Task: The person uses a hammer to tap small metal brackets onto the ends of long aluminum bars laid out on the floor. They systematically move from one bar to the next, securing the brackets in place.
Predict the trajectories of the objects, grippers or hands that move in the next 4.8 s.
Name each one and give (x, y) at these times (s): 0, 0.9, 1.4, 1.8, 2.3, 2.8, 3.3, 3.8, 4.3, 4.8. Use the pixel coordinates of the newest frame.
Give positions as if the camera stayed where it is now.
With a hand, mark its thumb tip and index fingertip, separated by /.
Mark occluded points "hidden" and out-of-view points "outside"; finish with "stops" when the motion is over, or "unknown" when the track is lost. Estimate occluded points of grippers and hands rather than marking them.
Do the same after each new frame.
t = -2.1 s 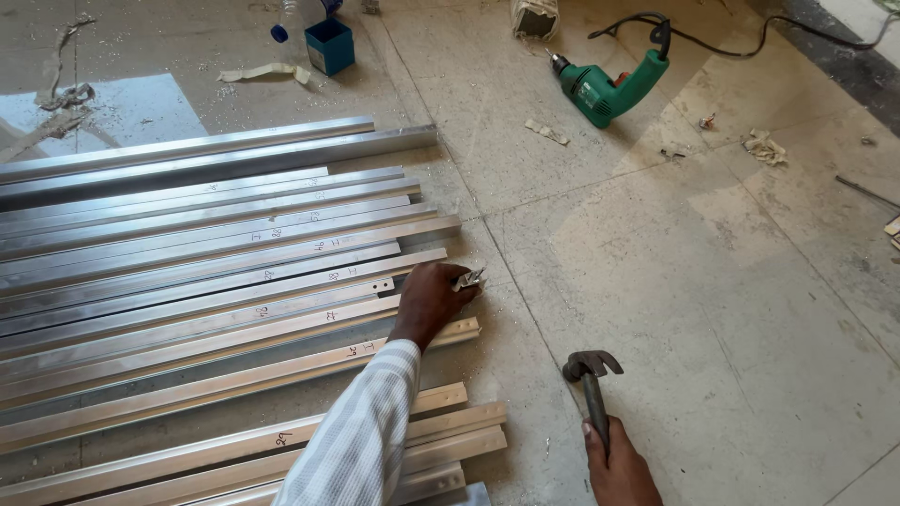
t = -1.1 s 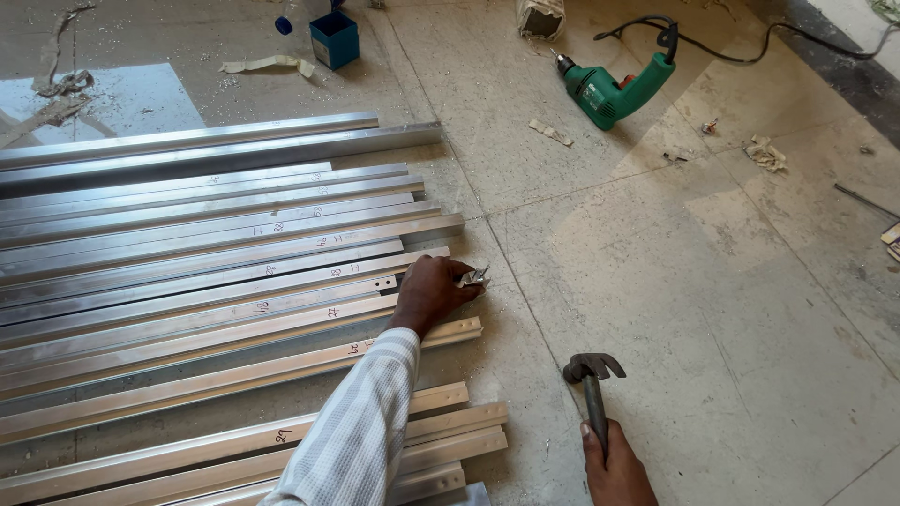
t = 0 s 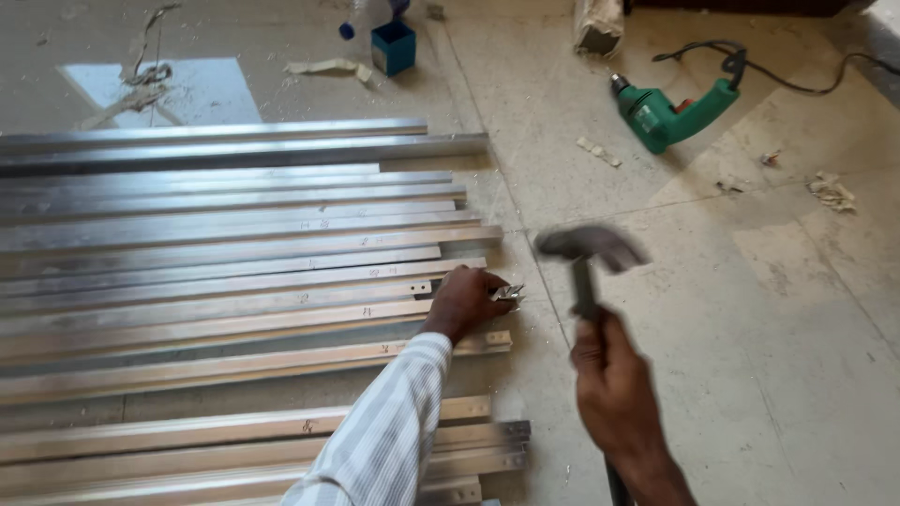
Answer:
claw hammer: (585, 292) (652, 363) (643, 360) (641, 368) (640, 372) (643, 369) (642, 368) (640, 373) (600, 347) (527, 300)
small metal bracket: (509, 294) (503, 296) (504, 300) (500, 310) (511, 306) (514, 305) (512, 298) (471, 263) (423, 269) (417, 267)
left hand: (512, 304)/(508, 290) (514, 304)/(507, 290) (510, 308)/(507, 299) (509, 315)/(505, 302) (518, 311)/(516, 298) (520, 309)/(514, 301) (516, 298)/(511, 292) (485, 269)/(472, 258) (433, 278)/(422, 262) (429, 273)/(420, 256)
right hand: (580, 324)/(574, 320) (668, 377)/(668, 366) (666, 379)/(664, 376) (668, 386)/(665, 379) (681, 387)/(679, 376) (676, 378)/(666, 370) (680, 379)/(670, 375) (673, 386)/(665, 375) (621, 366)/(618, 358) (531, 308)/(527, 303)

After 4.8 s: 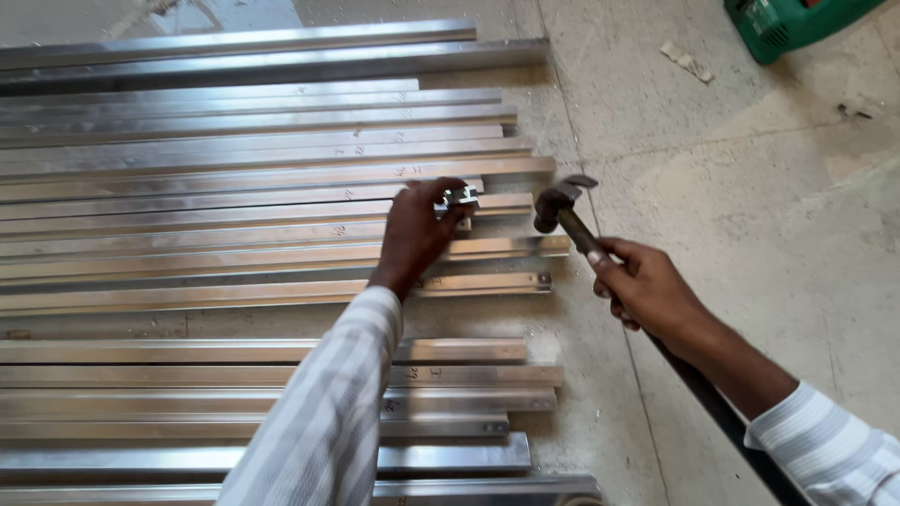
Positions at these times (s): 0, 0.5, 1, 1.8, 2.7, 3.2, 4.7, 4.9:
claw hammer: (588, 246) (592, 240) (598, 272) (591, 313) (596, 312) (572, 305) (568, 280) (571, 290)
small metal bracket: (458, 200) (424, 192) (421, 246) (524, 186) (526, 185) hidden (488, 173) (499, 179)
long aluminum bar marked 25: (281, 260) (264, 245) (256, 287) (294, 313) (222, 319) stops
long aluminum bar marked 29 I: (276, 294) (276, 294) (249, 309) (292, 330) (229, 336) stops
left hand: (471, 207)/(462, 186) (435, 200)/(427, 184) (423, 260)/(411, 243) (529, 197)/(522, 189) (536, 200)/(529, 181) (558, 182)/(556, 177) (481, 180)/(480, 173) (496, 192)/(495, 178)
right hand: (592, 260)/(588, 247) (593, 257)/(598, 250) (604, 287)/(601, 285) (595, 334)/(590, 327) (598, 334)/(594, 343) (577, 329)/(571, 330) (579, 299)/(578, 301) (573, 310)/(572, 313)

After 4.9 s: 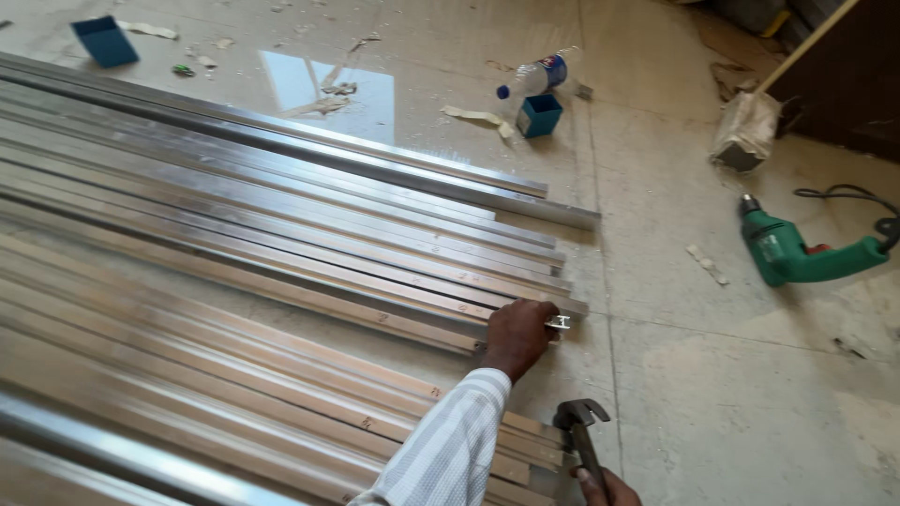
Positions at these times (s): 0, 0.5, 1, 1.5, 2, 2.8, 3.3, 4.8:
claw hammer: (585, 447) (610, 440) (626, 393) (655, 341) (672, 331) (661, 415) (646, 449) (645, 417)
small metal bracket: (560, 322) (564, 331) (558, 328) (560, 327) (561, 330) (561, 328) (549, 373) (523, 308)
aluminum bar marked 84 with two holes: (242, 278) (242, 278) (242, 278) (242, 278) (242, 278) (242, 278) (287, 335) (305, 305)
long aluminum bar marked 82 I: (270, 263) (270, 263) (270, 263) (270, 263) (270, 263) (270, 263) (319, 321) (330, 298)
left hand: (555, 331)/(556, 321) (565, 340)/(563, 327) (561, 336)/(559, 325) (562, 338)/(561, 323) (560, 341)/(561, 327) (553, 329)/(559, 325) (551, 374)/(550, 374) (518, 318)/(519, 303)
right hand: (585, 467)/(581, 471) (611, 468)/(602, 463) (622, 415)/(607, 411) (652, 375)/(643, 356) (667, 366)/(649, 357) (660, 438)/(671, 438) (649, 470)/(661, 474) (643, 439)/(633, 445)

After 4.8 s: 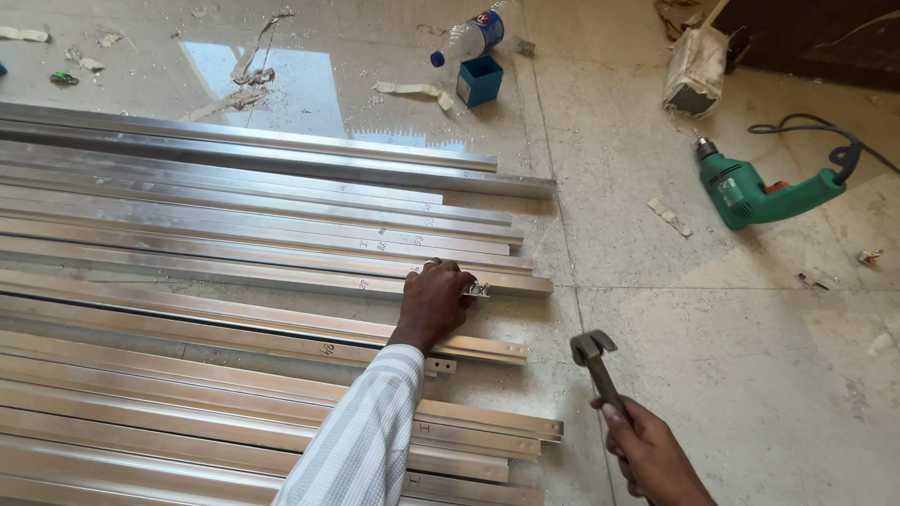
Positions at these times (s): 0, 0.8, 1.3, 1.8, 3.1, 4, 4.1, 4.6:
claw hammer: (605, 382) (573, 331) (548, 304) (549, 281) (636, 358) (632, 375) (638, 380) (645, 402)
small metal bracket: (475, 290) (474, 291) (473, 291) (475, 293) (473, 295) (541, 280) (538, 289) (533, 281)
shorter aluminum bar marked 82: (232, 270) (232, 270) (232, 270) (232, 270) (258, 265) (295, 258) stops
left hand: (471, 301)/(470, 286) (468, 302)/(470, 287) (468, 298)/(471, 285) (469, 301)/(470, 289) (475, 308)/(476, 292) (539, 289)/(539, 276) stops
right hand: (604, 405)/(596, 410) (573, 357)/(550, 358) (556, 332)/(541, 354) (565, 309)/(550, 337) (632, 376)/(635, 403) (624, 398)/(625, 414) (631, 400)/(632, 415) (646, 411)/(671, 401)

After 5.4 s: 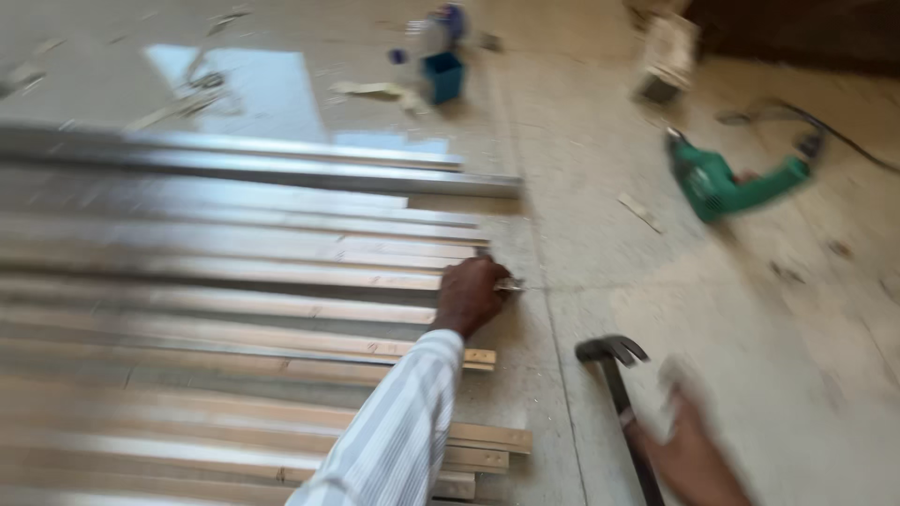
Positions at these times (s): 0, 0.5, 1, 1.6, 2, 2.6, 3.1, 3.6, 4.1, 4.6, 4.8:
claw hammer: (622, 401) (616, 322) (616, 290) (620, 267) (636, 322) (650, 385) (647, 388) (661, 406) (667, 408) (675, 413) (662, 398)
small metal bracket: (509, 284) (522, 276) (522, 276) (521, 277) (524, 272) (530, 281) (534, 288) (491, 214) (518, 260) stops
long aluminum bar marked 94 I: (253, 273) (253, 273) (253, 273) (253, 273) (253, 273) (271, 250) (257, 249) (309, 267) stops
left hand: (514, 289)/(513, 276) (519, 285)/(520, 274) (519, 282)/(521, 273) (519, 282)/(520, 275) (518, 280)/(522, 266) (526, 269)/(533, 271) (525, 290)/(524, 288) (500, 227)/(496, 212) (522, 272)/(521, 254) stops
right hand: (624, 418)/(645, 406) (611, 345)/(602, 338) (609, 318)/(620, 286) (598, 303)/(617, 255) (626, 350)/(638, 324) (649, 403)/(662, 377) (643, 409)/(660, 383) (658, 424)/(677, 398) (663, 430)/(680, 404) (671, 436)/(685, 410) (658, 422)/(670, 399)

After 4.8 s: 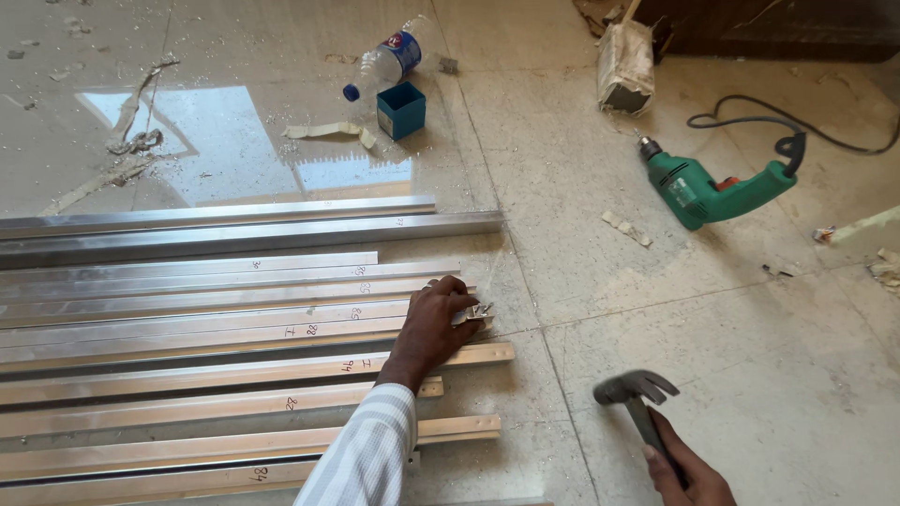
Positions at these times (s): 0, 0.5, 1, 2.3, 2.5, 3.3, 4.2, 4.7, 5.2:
claw hammer: (645, 422) (559, 335) (566, 326) (582, 308) (535, 314) (579, 332) (588, 354) stops
small metal bracket: (475, 312) (476, 314) (476, 316) (475, 310) (473, 312) (474, 313) (437, 301) stops
long aluminum bar marked 88 I: (246, 337) (246, 337) (246, 337) (246, 337) (246, 337) (212, 338) (231, 345) stops
left hand: (482, 325)/(477, 305) (480, 326)/(475, 309) (480, 327)/(476, 312) (479, 322)/(473, 306) (480, 320)/(474, 307) (482, 326)/(480, 309) (445, 308)/(438, 292) (452, 316)/(443, 298) (451, 318)/(441, 296)
right hand: (646, 448)/(654, 418) (559, 361)/(569, 328) (568, 357)/(578, 313) (576, 344)/(589, 290) (551, 345)/(549, 312) (579, 358)/(590, 325) (588, 378)/(597, 348) stops

